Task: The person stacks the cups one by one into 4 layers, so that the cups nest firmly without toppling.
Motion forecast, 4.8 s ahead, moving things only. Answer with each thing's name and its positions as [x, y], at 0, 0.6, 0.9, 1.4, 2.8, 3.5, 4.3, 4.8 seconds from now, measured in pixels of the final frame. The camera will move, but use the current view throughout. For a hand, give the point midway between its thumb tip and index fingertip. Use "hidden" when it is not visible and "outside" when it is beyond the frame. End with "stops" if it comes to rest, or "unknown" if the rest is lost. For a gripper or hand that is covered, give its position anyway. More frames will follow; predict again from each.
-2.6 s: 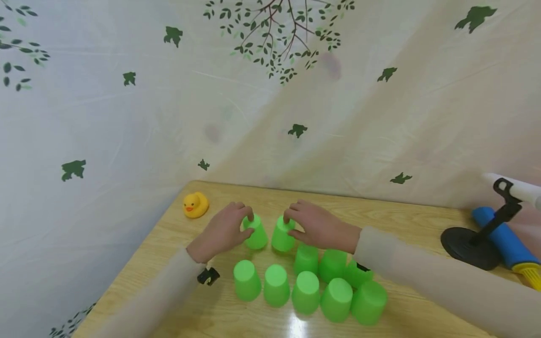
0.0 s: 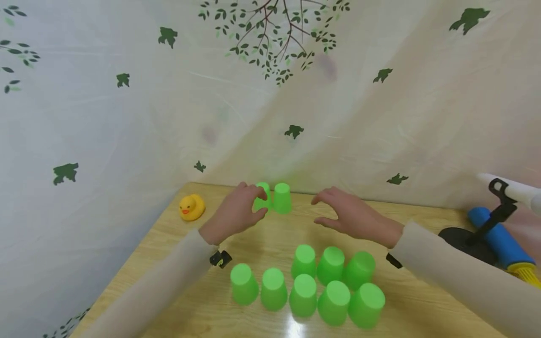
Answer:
green plastic cup: [304, 260] [304, 260] [305, 261] [306, 261] [303, 210] [304, 204] stops
green plastic cup: [330, 264] [330, 264] [330, 265] [330, 265] [332, 214] [326, 205] stops
left hand: [268, 206] [298, 257] [304, 259] [304, 260] [306, 202] [305, 195] [276, 208] [247, 264]
right hand: [314, 214] [337, 263] [337, 264] [335, 264] [334, 207] [327, 198] [354, 217] [365, 262]

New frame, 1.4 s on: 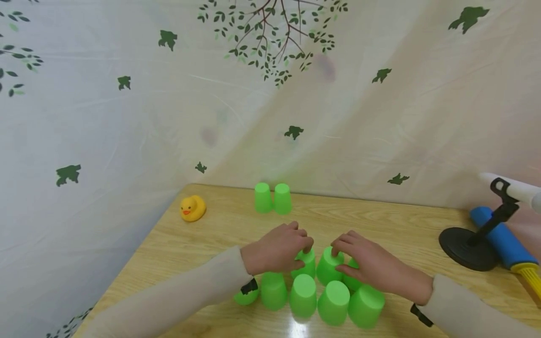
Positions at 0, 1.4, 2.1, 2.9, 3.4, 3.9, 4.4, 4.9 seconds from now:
green plastic cup: [305, 261] [302, 210] [304, 204] stops
green plastic cup: [329, 265] [331, 214] [325, 205] stops
green plastic cup: [352, 277] [352, 277] [352, 277] [352, 277] [352, 277] [360, 274] [359, 272] [355, 264]
green plastic cup: [247, 295] [247, 295] [247, 295] [247, 295] [247, 295] [244, 289] [244, 287] [240, 271]
left hand: [304, 260] [306, 202] [305, 195] [275, 208] [246, 263] [242, 281] [241, 284] [237, 265]
right hand: [335, 264] [334, 207] [327, 198] [354, 217] [364, 262] [365, 271] [364, 271] [363, 260]

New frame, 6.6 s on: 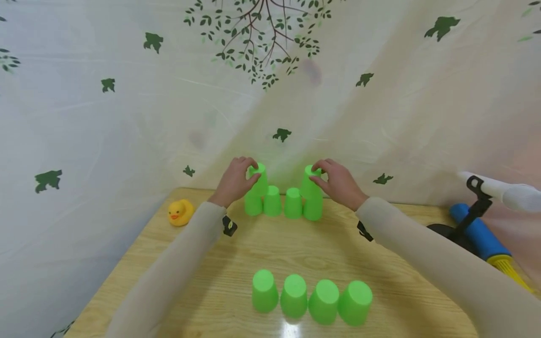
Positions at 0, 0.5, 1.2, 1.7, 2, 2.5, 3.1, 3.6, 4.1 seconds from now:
left hand: [260, 173] [260, 172] [257, 169] [242, 178] [248, 206] [257, 259] [260, 289] stops
right hand: [312, 175] [307, 173] [310, 172] [324, 184] [319, 212] [303, 266] [298, 292] stops

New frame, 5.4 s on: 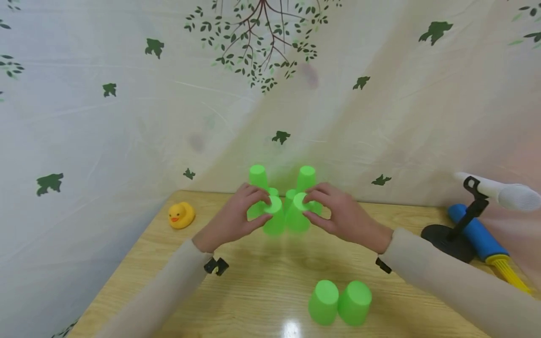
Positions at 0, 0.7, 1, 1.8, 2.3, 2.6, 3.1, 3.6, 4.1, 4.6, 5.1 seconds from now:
green plastic cup: [273, 215] [281, 185] stops
green plastic cup: [298, 213] [308, 167] [309, 159] [300, 154] [298, 155] stops
left hand: [272, 212] [281, 180] [283, 176] [283, 174] [282, 170] [282, 170] [282, 170] [277, 168] [276, 186] [293, 233] [316, 289]
right hand: [306, 210] [313, 162] [315, 152] [301, 147] [299, 148] [298, 146] [298, 145] [306, 152] [321, 170] [340, 215] [350, 282]

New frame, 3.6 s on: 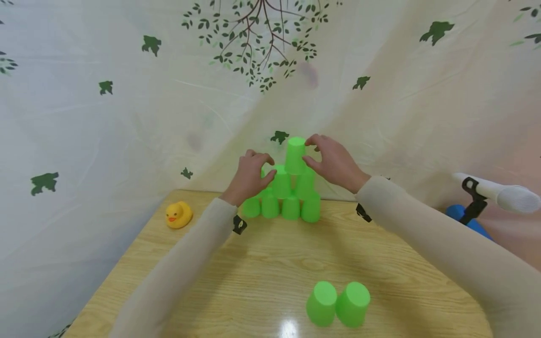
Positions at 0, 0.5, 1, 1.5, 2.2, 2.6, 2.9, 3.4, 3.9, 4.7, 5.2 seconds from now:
green plastic cup: [322, 303] [322, 303] [322, 303] [322, 303] [322, 305] [322, 305] [313, 301] [282, 264] [259, 221] [266, 163] [269, 156]
green plastic cup: [353, 304] [353, 304] [353, 304] [353, 304] [350, 306] [351, 306] [349, 307] [335, 293] [317, 256] [300, 151] [295, 126]
left hand: [275, 168] [275, 186] [292, 234] [314, 291] [322, 304] [321, 305] [313, 299] [280, 260] [256, 216] [265, 153] [268, 145]
right hand: [305, 152] [320, 171] [339, 216] [348, 283] [358, 306] [355, 306] [355, 306] [343, 292] [324, 254] [306, 144] [300, 116]

